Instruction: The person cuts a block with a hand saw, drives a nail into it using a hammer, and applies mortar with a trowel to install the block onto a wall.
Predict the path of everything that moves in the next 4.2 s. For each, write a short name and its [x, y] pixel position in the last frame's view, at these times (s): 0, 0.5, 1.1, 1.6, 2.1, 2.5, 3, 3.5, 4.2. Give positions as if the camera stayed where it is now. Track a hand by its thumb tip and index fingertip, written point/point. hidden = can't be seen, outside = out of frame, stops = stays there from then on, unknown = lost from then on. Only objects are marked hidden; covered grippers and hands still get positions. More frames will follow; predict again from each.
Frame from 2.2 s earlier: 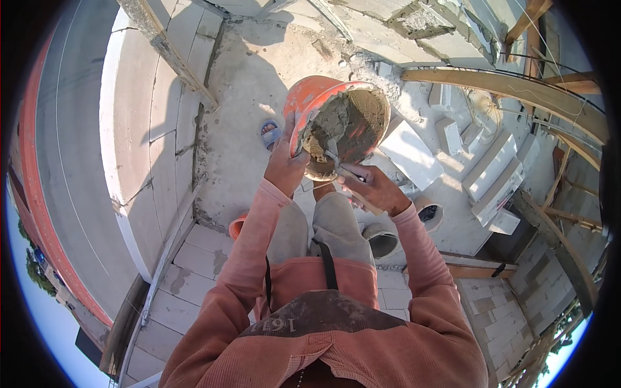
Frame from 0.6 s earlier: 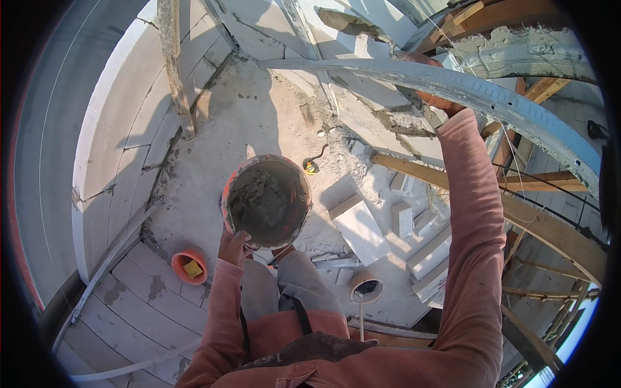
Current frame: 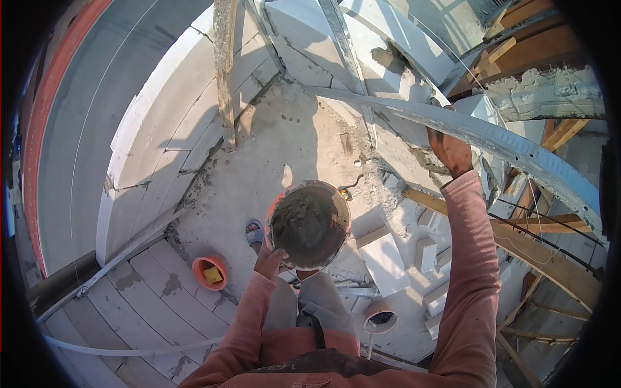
orange mortar bucket: [308, 225] [303, 228] [304, 230] [301, 229] [292, 217] [292, 208] [288, 212] [282, 208] [287, 209]
wooden-handled trowel: [416, 74] [418, 70] [433, 92] [424, 86] [436, 110] [418, 136] [440, 184] [421, 91] [431, 164]
left hand: [284, 253]/[283, 236] [279, 255]/[278, 238] [279, 257]/[278, 236] [273, 255]/[273, 234] [261, 239]/[262, 215] [260, 226]/[263, 206] [254, 230]/[259, 206] [252, 228]/[254, 204] [254, 222]/[258, 205]
right hand: [430, 122]/[435, 105] [446, 124]/[444, 107] [470, 145]/[474, 124] [443, 144]/[451, 135] [455, 167]/[458, 149] [405, 165]/[421, 155] [426, 221]/[441, 210] [440, 132]/[443, 116] [415, 200]/[429, 191]

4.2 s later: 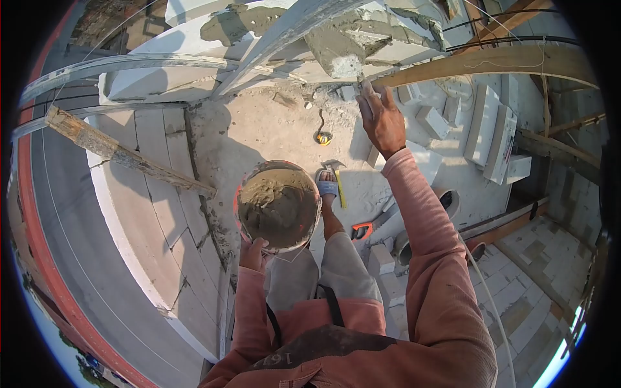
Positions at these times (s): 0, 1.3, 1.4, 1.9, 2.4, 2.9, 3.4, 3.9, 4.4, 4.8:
orange mortar bucket: [278, 206] [268, 206] [269, 207] [274, 208] [285, 208] [319, 189] [315, 177] [308, 195] [302, 202] [295, 196]
wooden-handled trowel: [343, 60] outside [275, 8] [351, 35] [407, 93] [336, 183] [372, 185] [409, 24] [405, 25] [391, 112]
left hand: [264, 240]/[256, 224] [259, 242]/[248, 225] [260, 243]/[249, 225] [264, 243]/[254, 227] [273, 243]/[267, 229] [305, 228]/[283, 195] [303, 217]/[288, 193] [296, 235]/[280, 214] [291, 241]/[278, 220] [284, 232]/[269, 212]
right hand: [362, 103]/[366, 84] [341, 22]/[337, 4] [333, 21]/[327, 2] [380, 70]/[381, 53] [419, 146]/[421, 127] [344, 211]/[349, 207] [413, 206]/[393, 213] [427, 61]/[428, 46] [426, 69]/[431, 53] [410, 166]/[410, 153]

